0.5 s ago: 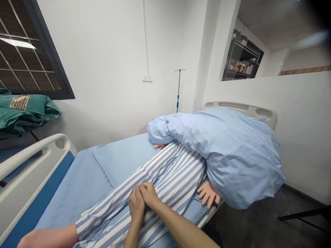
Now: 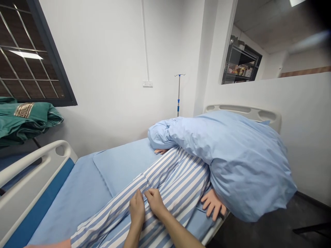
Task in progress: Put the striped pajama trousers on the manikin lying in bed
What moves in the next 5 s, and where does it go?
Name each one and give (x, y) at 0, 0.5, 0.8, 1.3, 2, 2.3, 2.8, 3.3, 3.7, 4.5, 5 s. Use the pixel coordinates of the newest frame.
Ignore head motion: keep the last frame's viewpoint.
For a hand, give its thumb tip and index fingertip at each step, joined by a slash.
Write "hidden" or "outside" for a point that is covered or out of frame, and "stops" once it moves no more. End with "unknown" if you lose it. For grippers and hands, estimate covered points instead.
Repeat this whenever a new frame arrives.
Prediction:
blue and white striped pajama trousers: (159, 193) (164, 182) (163, 186) (164, 184) (166, 186) (166, 186) (165, 185) (167, 183) (167, 184) (157, 204) (152, 209)
left hand: (140, 190)/(144, 200) (150, 192)/(153, 195) (152, 190)/(154, 199) (160, 190)/(162, 187) (165, 184)/(168, 190) (167, 186)/(170, 189) (166, 181)/(169, 188) (172, 179)/(176, 184) (176, 177)/(178, 184) (117, 211)/(118, 226) (94, 240)/(98, 247)
right hand: (147, 192)/(151, 199) (152, 186)/(156, 192) (157, 188)/(163, 192) (161, 182)/(163, 190) (168, 179)/(172, 186) (169, 176)/(172, 185) (173, 170)/(177, 178) (175, 168)/(178, 176) (181, 165)/(184, 173) (180, 167)/(185, 174) (176, 168)/(181, 173)

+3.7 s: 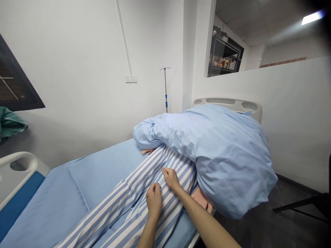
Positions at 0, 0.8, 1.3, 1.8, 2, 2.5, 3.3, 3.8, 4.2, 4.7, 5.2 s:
blue and white striped pajama trousers: (146, 192) (133, 218) (128, 225) (125, 228) (123, 228) (123, 228) (126, 225) stops
left hand: (156, 182)/(159, 190) (76, 240)/outside outside outside outside outside outside outside (80, 239)/outside (75, 247)/outside (91, 227)/(98, 237)
right hand: (163, 168)/(166, 176) (162, 169)/(168, 176) (157, 172)/(164, 176) outside outside outside outside outside (87, 234)/(88, 247) (84, 233)/(87, 247) (95, 226)/(94, 238)

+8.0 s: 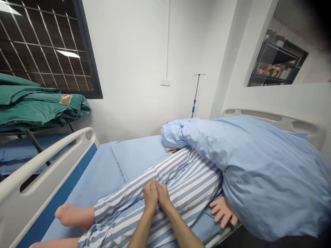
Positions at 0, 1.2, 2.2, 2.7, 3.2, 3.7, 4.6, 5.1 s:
blue and white striped pajama trousers: (162, 194) (166, 190) (169, 190) (170, 187) (171, 185) stops
left hand: (155, 180)/(156, 191) (163, 182)/(167, 190) (170, 181)/(174, 188) (171, 181)/(175, 187) (173, 178)/(176, 185) (174, 174)/(175, 182) (180, 176)/(182, 184) (185, 176)/(188, 183)
right hand: (157, 181)/(157, 191) (164, 179)/(165, 188) (171, 177)/(173, 186) (173, 177)/(175, 187) (175, 175)/(176, 183) (178, 174)/(178, 183) (183, 173)/(184, 182) (186, 171)/(189, 179)

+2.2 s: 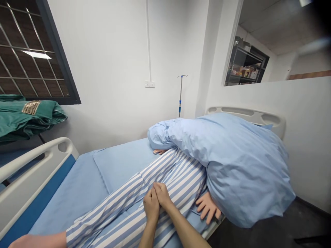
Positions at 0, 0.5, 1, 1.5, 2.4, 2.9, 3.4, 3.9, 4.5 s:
blue and white striped pajama trousers: (153, 196) (155, 193) (156, 190) (157, 190) (157, 190) (157, 190) (158, 189) (157, 191) (156, 199)
left hand: (154, 187)/(159, 193) (155, 186)/(160, 192) (158, 183)/(161, 189) (158, 178)/(159, 186) (164, 179)/(167, 187) (169, 179)/(173, 185) (170, 175)/(173, 183) (172, 175)/(174, 184) (173, 171)/(175, 178)
right hand: (155, 182)/(157, 191) (157, 182)/(160, 191) (160, 179)/(160, 188) (162, 178)/(163, 187) (167, 176)/(169, 185) (171, 173)/(173, 181) (172, 172)/(174, 180) (173, 171)/(176, 179) (176, 171)/(177, 179)

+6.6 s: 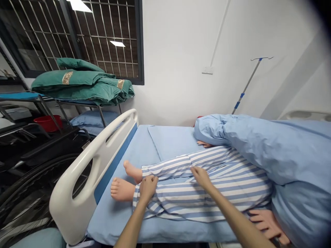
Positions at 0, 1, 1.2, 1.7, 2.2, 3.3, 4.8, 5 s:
left hand: (155, 178)/(153, 185) (153, 173)/(154, 180) (153, 175)/(156, 181) (152, 175)/(155, 177) (154, 176)/(157, 181) (162, 175)/(165, 179) (174, 171)/(176, 177) (173, 172)/(175, 178)
right hand: (191, 169)/(194, 176) (155, 172)/(154, 180) (155, 172)/(154, 180) (154, 175)/(152, 182) (156, 174)/(154, 181) (163, 172)/(163, 180) (176, 169)/(175, 177) (176, 170)/(177, 177)

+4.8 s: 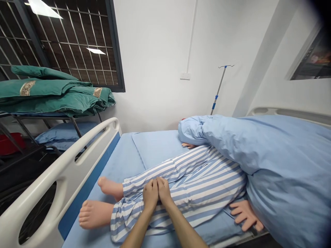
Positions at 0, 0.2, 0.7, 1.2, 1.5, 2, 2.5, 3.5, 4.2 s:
left hand: (156, 180)/(159, 186) (156, 180)/(159, 187) (156, 182)/(157, 190) (161, 178)/(164, 185) (161, 179)/(162, 187) (161, 174)/(162, 182) (169, 177)/(169, 185) (174, 174)/(177, 181) (185, 173)/(188, 181)
right hand: (158, 178)/(158, 186) (158, 178)/(159, 186) (159, 179)/(163, 187) (163, 178)/(165, 185) (164, 173)/(166, 181) (167, 176)/(168, 184) (171, 172)/(173, 180) (177, 172)/(179, 180) (187, 171)/(188, 180)

